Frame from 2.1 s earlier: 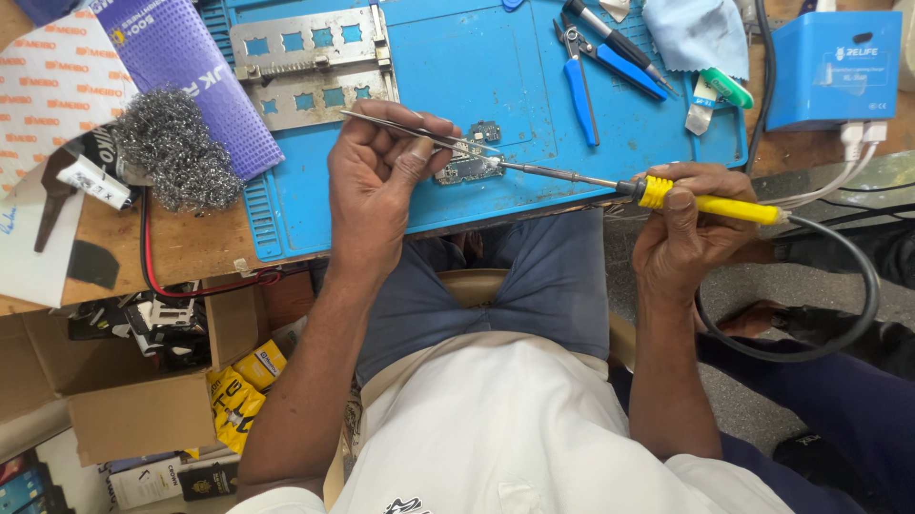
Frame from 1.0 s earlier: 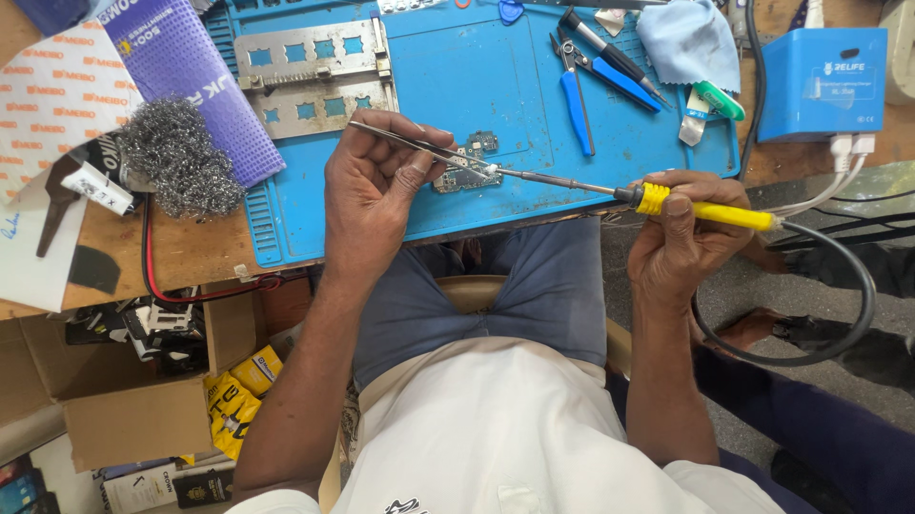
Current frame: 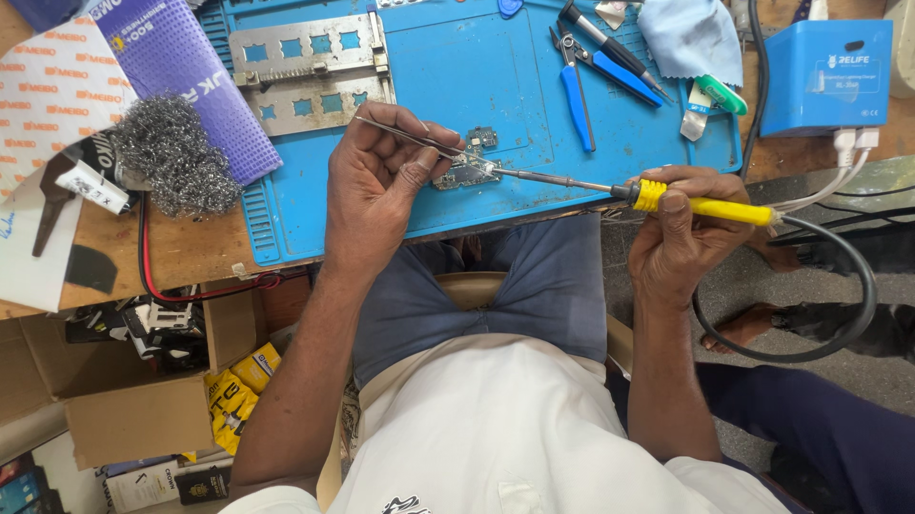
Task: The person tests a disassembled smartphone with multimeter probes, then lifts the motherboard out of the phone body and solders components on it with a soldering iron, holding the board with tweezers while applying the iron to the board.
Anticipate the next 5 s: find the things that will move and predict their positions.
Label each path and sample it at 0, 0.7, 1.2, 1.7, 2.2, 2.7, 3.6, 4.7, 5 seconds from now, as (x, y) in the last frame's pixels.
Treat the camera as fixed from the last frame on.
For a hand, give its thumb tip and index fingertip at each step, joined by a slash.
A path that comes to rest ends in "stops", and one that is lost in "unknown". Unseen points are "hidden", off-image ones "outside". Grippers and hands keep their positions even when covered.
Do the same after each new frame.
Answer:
metal tweezers: (417, 140) (417, 140) (399, 135) (417, 144) (420, 141) (417, 139) stops
left hand: (435, 151)/(422, 133) (430, 149)/(420, 131) (410, 140)/(395, 125) (432, 151)/(419, 134) (436, 151)/(423, 133) (428, 146)/(417, 127) (413, 146)/(400, 127) (420, 146)/(407, 129) (420, 145)/(407, 128)
right hand: (672, 193)/(689, 189) (672, 193)/(689, 190) (685, 195)/(699, 195) (691, 201)/(708, 197) (672, 198)/(694, 196) (687, 196)/(705, 193) (693, 196)/(707, 195) (677, 194)/(691, 190) (673, 193)/(689, 190)

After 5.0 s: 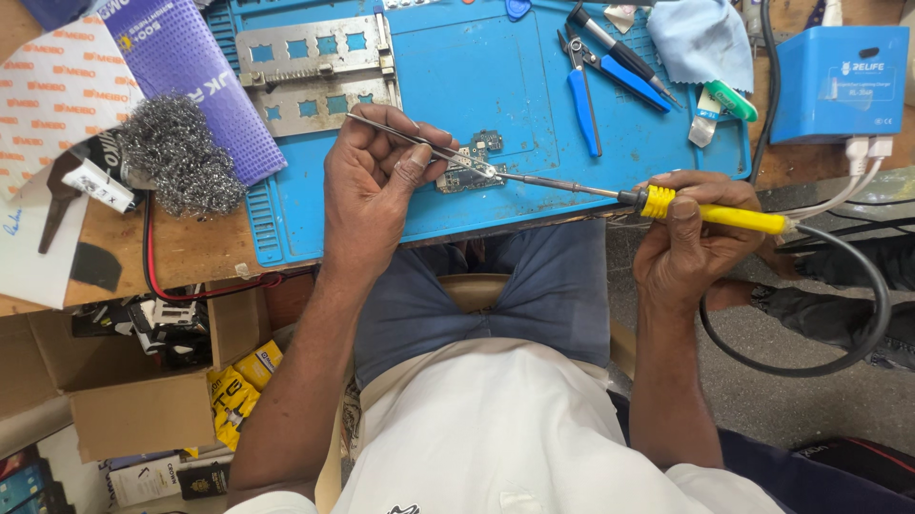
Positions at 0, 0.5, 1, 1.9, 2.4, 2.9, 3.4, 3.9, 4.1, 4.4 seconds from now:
yellow-handled soldering iron: (653, 201) (652, 203) (650, 208) (653, 210) (654, 210) (655, 210) (655, 211) (664, 214) (669, 212) (672, 213)
right hand: (681, 199)/(697, 197) (677, 204)/(694, 200) (675, 211)/(696, 206) (675, 216)/(695, 212) (675, 217)/(698, 209) (677, 218)/(699, 210) (678, 219)/(700, 211) (689, 221)/(712, 214) (693, 220)/(716, 214) (696, 218)/(716, 216)

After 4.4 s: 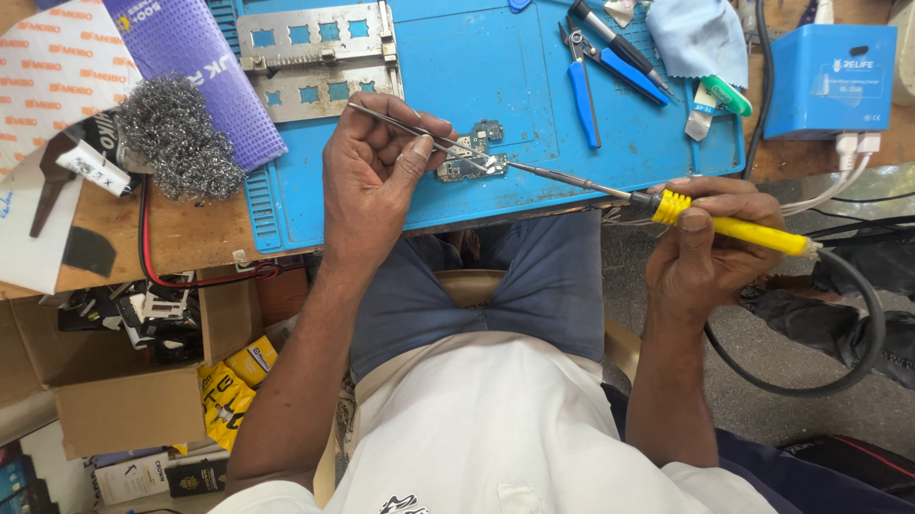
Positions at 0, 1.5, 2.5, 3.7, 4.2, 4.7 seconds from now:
yellow-handled soldering iron: (668, 207) (668, 206) (671, 207) (659, 207) (650, 203) (651, 194)
metal tweezers: (417, 133) (432, 145) (435, 151) (429, 146) stops
left hand: (428, 138)/(416, 120) (446, 154)/(428, 136) (449, 160)/(434, 140) (447, 151)/(428, 136) (440, 151)/(422, 138) (439, 151)/(421, 138)
right hand: (690, 212)/(710, 211) (691, 211)/(712, 207) (694, 213)/(715, 208) (681, 210)/(701, 208) (670, 204)/(690, 201) (678, 193)/(689, 192)

